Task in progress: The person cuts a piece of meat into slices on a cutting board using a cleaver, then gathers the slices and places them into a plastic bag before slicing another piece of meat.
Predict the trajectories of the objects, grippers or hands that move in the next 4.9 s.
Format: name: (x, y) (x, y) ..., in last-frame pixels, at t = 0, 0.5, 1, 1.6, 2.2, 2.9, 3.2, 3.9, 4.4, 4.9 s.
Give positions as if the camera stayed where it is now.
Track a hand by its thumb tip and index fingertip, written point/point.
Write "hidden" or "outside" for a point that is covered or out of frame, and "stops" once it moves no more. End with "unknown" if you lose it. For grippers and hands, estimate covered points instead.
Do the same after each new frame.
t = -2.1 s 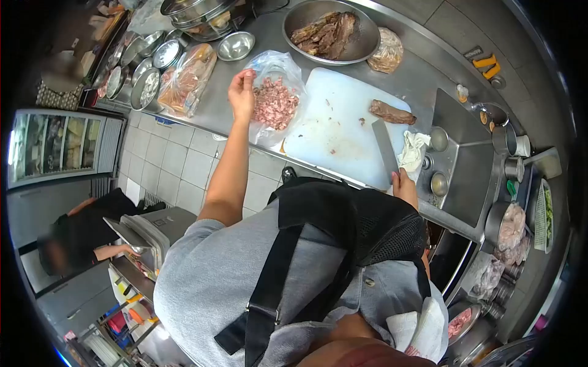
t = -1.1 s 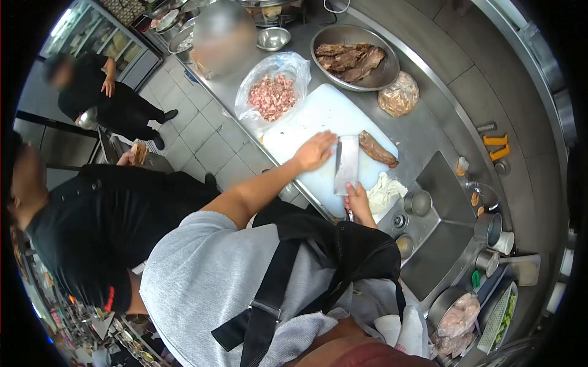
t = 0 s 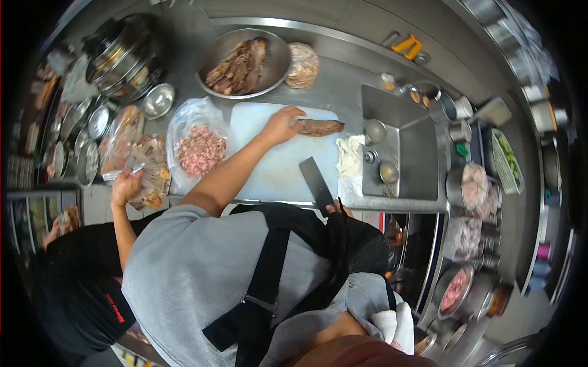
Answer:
steel cleaver: (316, 183) (320, 202) (332, 170) (334, 168) (340, 170) (335, 174) (324, 169) (284, 145) (312, 175) (312, 175)
piece of cured meat: (319, 128) (314, 129) (298, 152) (290, 159) (293, 167) (289, 161) (289, 164) (289, 162) (280, 169) (284, 187)
left hand: (300, 123)/(303, 116) (317, 130)/(322, 128) (292, 151)/(297, 144) (279, 155)/(295, 138) (289, 179)/(282, 165) (281, 165)/(272, 158) (288, 170)/(279, 162) (287, 170)/(278, 162) (279, 175)/(277, 158) (280, 197)/(285, 182)
right hand: (326, 208)/(328, 206) (322, 222)/(321, 225) (346, 189)/(348, 188) (352, 185)/(349, 175) (354, 192)/(355, 170) (349, 196)/(350, 174) (342, 193)/(342, 169) (307, 171)/(297, 149) (332, 194)/(329, 173) (330, 196)/(328, 175)

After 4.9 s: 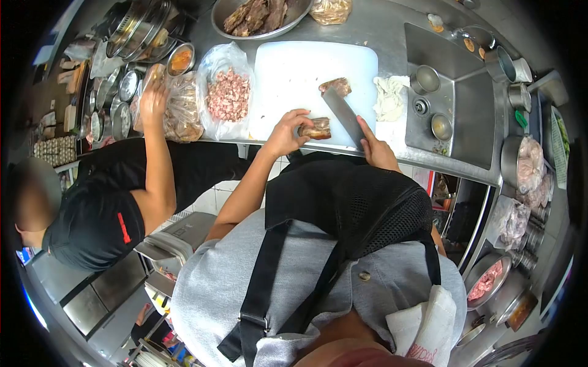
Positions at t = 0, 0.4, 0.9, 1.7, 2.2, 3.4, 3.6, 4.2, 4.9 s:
steel cleaver: (343, 115) (342, 115) (330, 107) (343, 116) (330, 111) (334, 123) (332, 108) (339, 121) (321, 114)
piece of cured meat: (315, 128) (313, 112) (317, 120) (318, 112) (317, 112) (315, 113) (314, 115) stops
left hand: (307, 139)/(311, 122) (312, 122)/(305, 106) (328, 130)/(314, 118) (311, 123)/(311, 116) (313, 122)/(311, 118) (312, 121)/(310, 118) (308, 122)/(310, 111) (307, 105)/(306, 94) (309, 118)/(308, 113)
right hand: (364, 141)/(361, 116) (363, 141)/(360, 116) (351, 136)/(347, 109) (364, 143)/(360, 116) (358, 140)/(350, 112) (357, 150)/(347, 125) (357, 133)/(350, 108) (365, 149)/(359, 122) (356, 144)/(337, 115)

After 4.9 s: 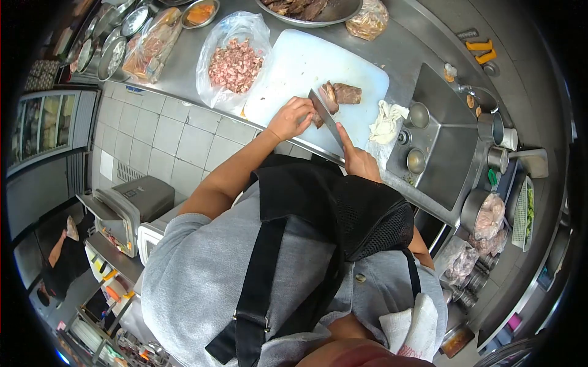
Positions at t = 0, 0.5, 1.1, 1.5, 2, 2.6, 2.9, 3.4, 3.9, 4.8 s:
steel cleaver: (326, 117) (312, 100) (322, 114) (311, 100) (309, 99) (315, 107) (319, 113) (347, 104) (339, 115) (337, 106)
left hand: (310, 115)/(312, 111) (311, 118)/(312, 113) (310, 116)/(310, 112) (311, 115)/(311, 110) (309, 114)/(309, 110) (308, 115)/(309, 110) (308, 113)/(308, 109) (310, 112)/(313, 106) (321, 125)/(327, 105) (313, 134)/(316, 109)
right hand: (348, 155)/(342, 123) (335, 138)/(326, 108) (346, 154)/(338, 121) (337, 137)/(329, 108) (334, 135)/(327, 107) (339, 143)/(331, 112) (342, 147)/(333, 116) (355, 139)/(362, 113) (354, 149)/(356, 125) (354, 135)/(351, 110)

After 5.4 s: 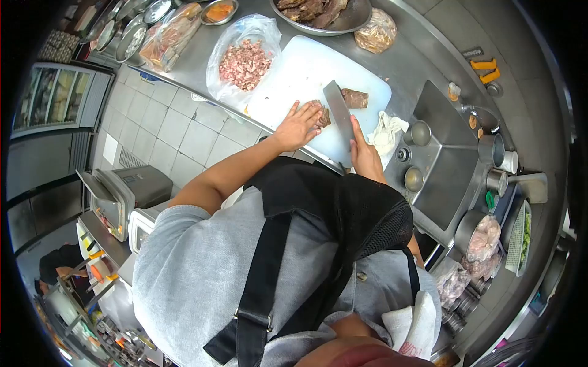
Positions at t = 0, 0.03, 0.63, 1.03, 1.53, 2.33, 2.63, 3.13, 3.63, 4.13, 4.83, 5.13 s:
left hand: (317, 131)/(319, 110) (316, 130)/(320, 109) (303, 119)/(307, 104) (314, 121)/(321, 112) stops
right hand: (352, 143)/(356, 116) (352, 143)/(355, 117) (349, 147)/(348, 120) (350, 150)/(354, 123) (344, 149)/(347, 123) (342, 141)/(343, 114) (343, 146)/(344, 119) unknown

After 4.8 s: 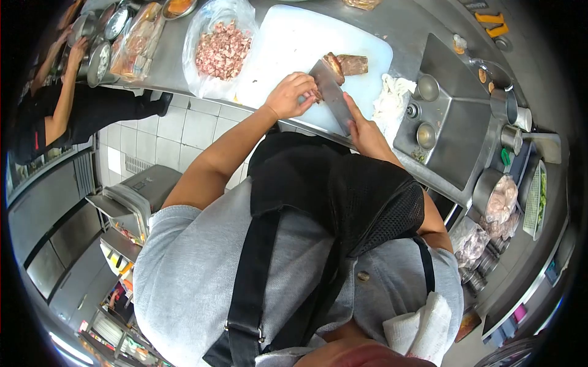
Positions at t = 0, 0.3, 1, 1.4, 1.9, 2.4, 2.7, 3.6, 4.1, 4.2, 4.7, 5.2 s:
steel cleaver: (331, 92) (325, 84) (333, 96) (330, 93) (329, 96) (329, 91) (326, 93) (327, 88) (317, 83) stops
right hand: (349, 122)/(347, 93) (342, 114)/(340, 85) (353, 127)/(350, 97) (350, 121)/(346, 92) (345, 126)/(344, 98) (352, 124)/(348, 95) (348, 126)/(344, 95) (350, 122)/(345, 92) (344, 117)/(335, 86) stops

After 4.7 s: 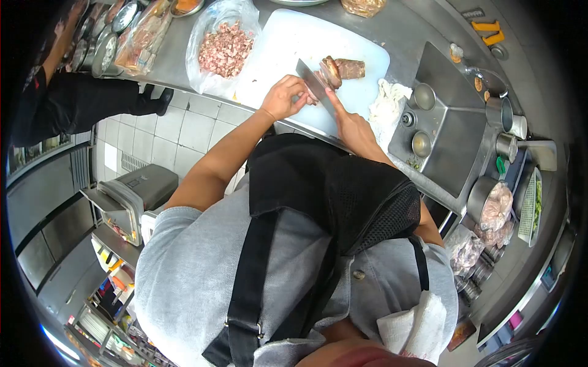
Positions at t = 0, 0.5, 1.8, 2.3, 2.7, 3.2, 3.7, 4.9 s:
steel cleaver: (314, 84) (312, 87) (309, 91) (309, 91) (315, 94) (338, 93) (326, 88) (357, 90)
left hand: (305, 96)/(305, 93) (306, 95)/(305, 91) (299, 100)/(301, 98) (299, 100)/(300, 97) (299, 100)/(301, 97) (309, 78)/(310, 74) (312, 93)/(317, 86) (313, 104)/(335, 85)
right hand: (342, 119)/(331, 88) (336, 117)/(331, 91) (334, 131)/(323, 97) (338, 127)/(325, 95) (335, 123)/(333, 96) (354, 128)/(356, 101) (352, 126)/(342, 94) (361, 128)/(377, 103)

